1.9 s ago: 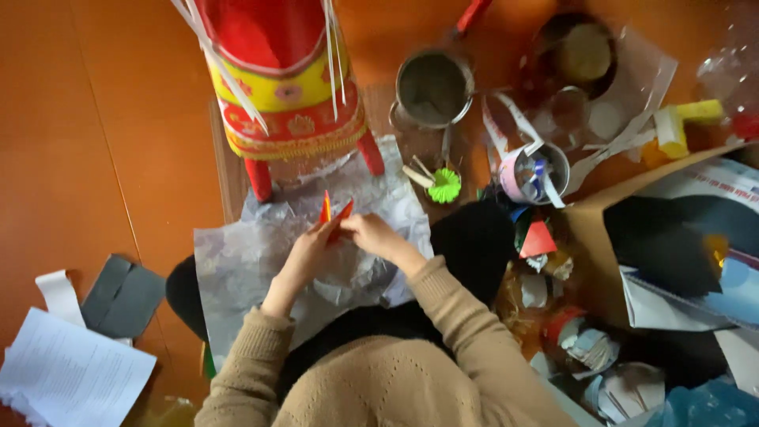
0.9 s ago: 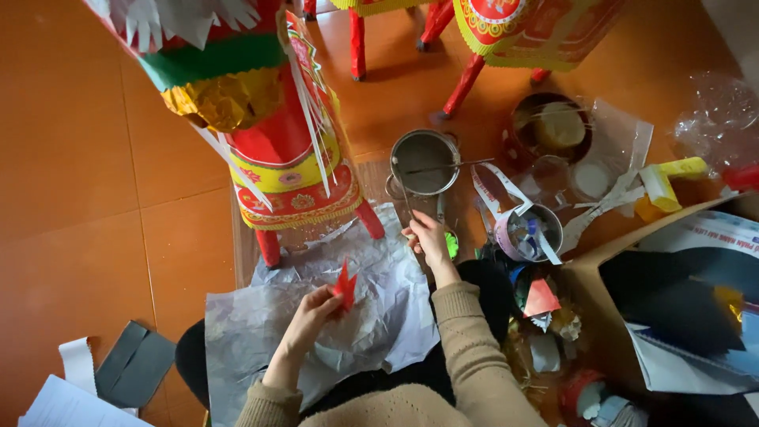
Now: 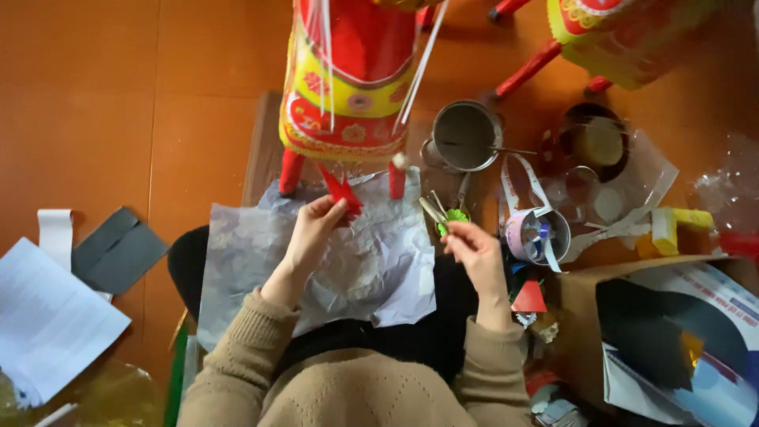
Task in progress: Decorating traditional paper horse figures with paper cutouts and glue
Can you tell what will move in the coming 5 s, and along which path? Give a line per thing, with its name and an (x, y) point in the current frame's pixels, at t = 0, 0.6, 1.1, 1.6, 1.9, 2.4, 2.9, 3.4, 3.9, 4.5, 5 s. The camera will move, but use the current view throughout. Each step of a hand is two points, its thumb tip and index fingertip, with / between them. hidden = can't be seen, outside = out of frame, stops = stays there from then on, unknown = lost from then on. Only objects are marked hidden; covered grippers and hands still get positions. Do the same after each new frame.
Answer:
red paper horse ear: (334, 186) (314, 183) (323, 186) (329, 191) (327, 188) hidden hidden hidden hidden (255, 115) hidden
red paper horse ear: (350, 196) (328, 187) (336, 198) (340, 199) (340, 196) hidden hidden hidden hidden (519, 92) outside
thin dark glue stick: (423, 198) (382, 229) (384, 221) (384, 224) (385, 226) (386, 223) (378, 225) (420, 195) hidden hidden hidden
left hand: (347, 201)/(351, 206) (334, 194)/(342, 197) (332, 197)/(342, 206) (332, 205)/(340, 215) (329, 205)/(338, 213) (326, 201)/(335, 205) (332, 200)/(339, 206) (332, 206)/(336, 210) (366, 225)/(365, 231) (285, 154)/(268, 177) unknown
right hand: (449, 238)/(448, 223) (418, 254)/(412, 246) (422, 250)/(415, 241) (424, 245)/(418, 240) (422, 249)/(412, 244) (423, 250)/(416, 242) (412, 249)/(406, 242) (446, 230)/(441, 220) (426, 186)/(417, 169) (476, 128)/(499, 128) outside

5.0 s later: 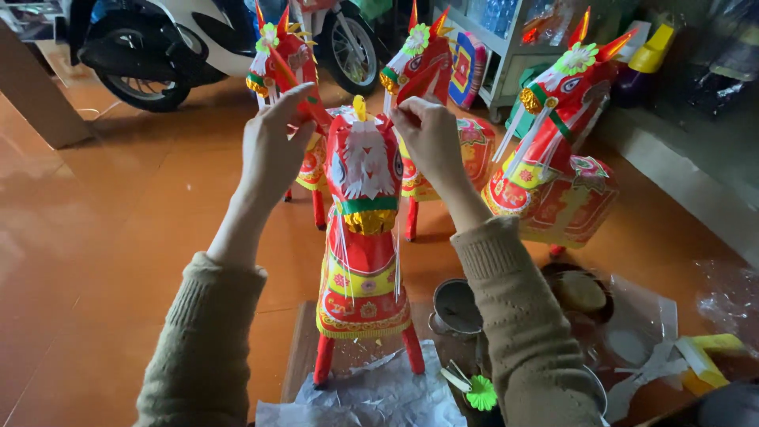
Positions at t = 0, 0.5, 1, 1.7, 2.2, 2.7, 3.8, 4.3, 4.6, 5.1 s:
red paper horse ear: (296, 85) (301, 78) (319, 80) (319, 90) (314, 91) (319, 93) (327, 91) (327, 91) hidden hidden
red paper horse ear: (417, 85) (406, 92) (403, 92) (400, 97) (397, 97) (394, 101) (394, 94) (396, 91) (391, 109) hidden
left hand: (313, 126)/(312, 84) (322, 122)/(325, 82) (335, 130)/(348, 83) (341, 134)/(354, 100) (341, 134)/(354, 101) (343, 140)/(357, 104) (368, 110)/(379, 75) (372, 113)/(380, 73) (345, 126)/(329, 114) (323, 403)/(324, 393)
right hand: (391, 114)/(393, 120) (385, 137)/(386, 132) (406, 146)/(392, 117) (393, 153)/(380, 136) (395, 151)/(372, 137) (400, 150)/(373, 130) (408, 151)/(367, 128) (393, 137)/(378, 129) (453, 179)/(444, 173) (533, 397)/(531, 404)

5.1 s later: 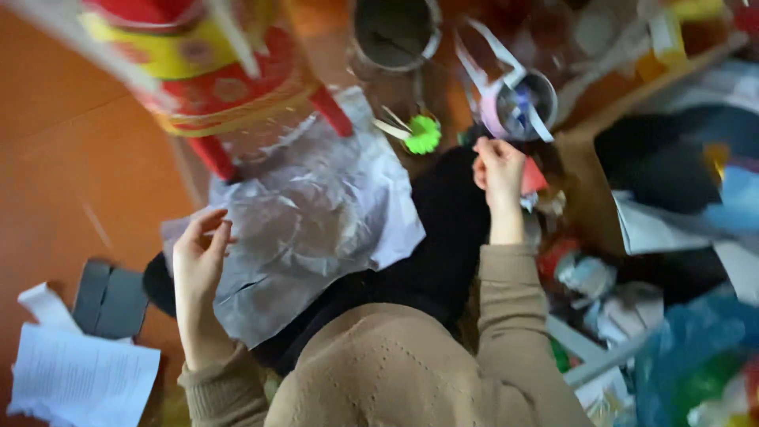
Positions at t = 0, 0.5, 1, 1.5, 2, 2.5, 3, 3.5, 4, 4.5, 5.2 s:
thin dark glue stick: hidden hidden hidden hidden hidden hidden hidden hidden (368, 82) (351, 174) (343, 187)
green paper flower: (421, 134) (415, 136) (386, 183) (384, 208) (335, 171) (372, 169) (355, 174) (306, 171) (306, 173) (293, 172) (297, 168)
green paper flower: hidden hidden hidden hidden (372, 210) (459, 137) stops
left hand: (226, 223)/(224, 209) (322, 227)/(323, 203) (369, 207)/(371, 189) (378, 207)/(377, 194) (330, 186)/(331, 184) (363, 181)/(359, 177) (349, 188)/(341, 170) (304, 176)/(300, 164) (300, 172)/(303, 161) (281, 174)/(284, 161) (283, 174)/(289, 166)
right hand: (477, 139)/(473, 148) (420, 137)/(425, 117) (391, 188)/(384, 184) (371, 197)/(373, 211) (385, 201)/(388, 206) (431, 151)/(442, 132) (356, 179)/(355, 173) (419, 78)/(408, 58) (384, 110)/(378, 106) (394, 192)/(383, 182) (386, 202)/(379, 199)

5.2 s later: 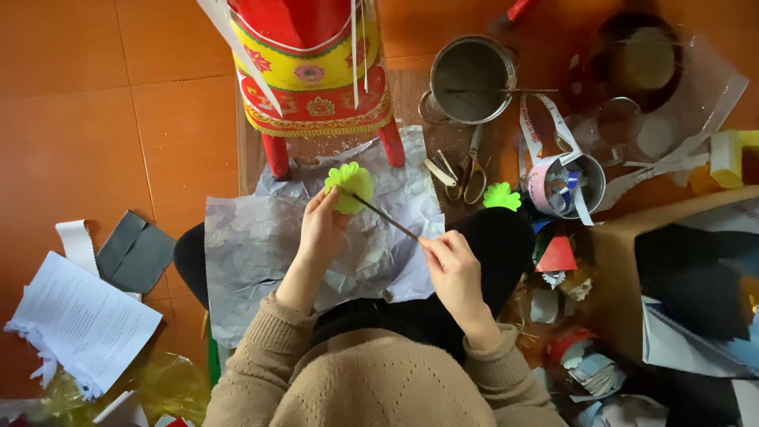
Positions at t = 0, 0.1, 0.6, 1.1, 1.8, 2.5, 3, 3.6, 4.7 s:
thin dark glue stick: (384, 216) (390, 216) (423, 199) (480, 140) hidden hidden (464, 92) stops
green paper flower: (349, 187) (348, 188) (352, 190) (367, 197) (392, 205) (372, 205) (371, 206) (368, 206) (421, 235)
left hand: (335, 189)/(342, 182) (334, 188)/(341, 181) (330, 193)/(335, 188) (358, 214)/(366, 194) (389, 218)/(394, 203) (360, 231)/(364, 199) (355, 225)/(363, 203) (355, 221)/(361, 210) (412, 232)/(428, 229)
right hand: (427, 246)/(422, 242) (433, 246)/(428, 243) (453, 222)/(451, 216) (528, 170)/(535, 159) (537, 254)/(541, 243) (557, 181)/(574, 163) (597, 184)/(596, 175) (556, 184)/(564, 175) (534, 189)/(544, 184)

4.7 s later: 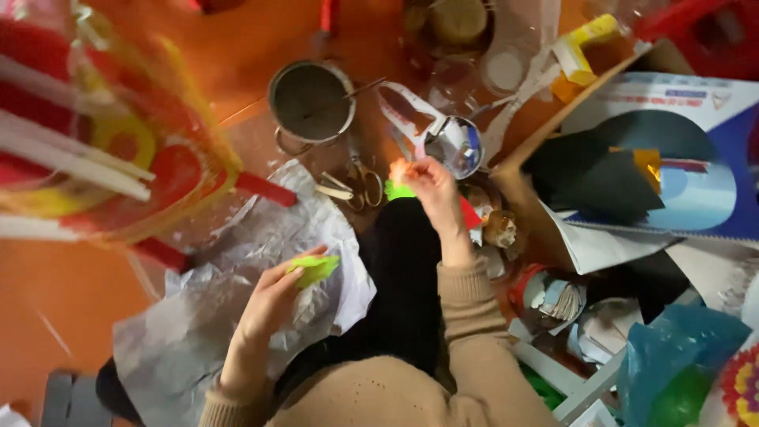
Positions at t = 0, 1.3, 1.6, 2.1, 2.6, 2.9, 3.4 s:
green paper flower: (313, 268) (302, 298) (290, 302) (267, 265) (270, 272) stops
small peach paper flower: (401, 172) (311, 277) (303, 280) (289, 273) (272, 268) stops
left hand: (302, 270)/(318, 259) (285, 287)/(300, 286) (276, 291)/(289, 290) (253, 268)/(266, 258) (266, 272)/(274, 257) (278, 272)/(277, 259) (290, 271)/(281, 266)
right hand: (399, 176)/(407, 168) (313, 280)/(296, 277) (304, 282)/(302, 279) (298, 271)/(295, 258) (276, 269)/(271, 254) (278, 262)/(278, 240) (274, 277)/(274, 259)

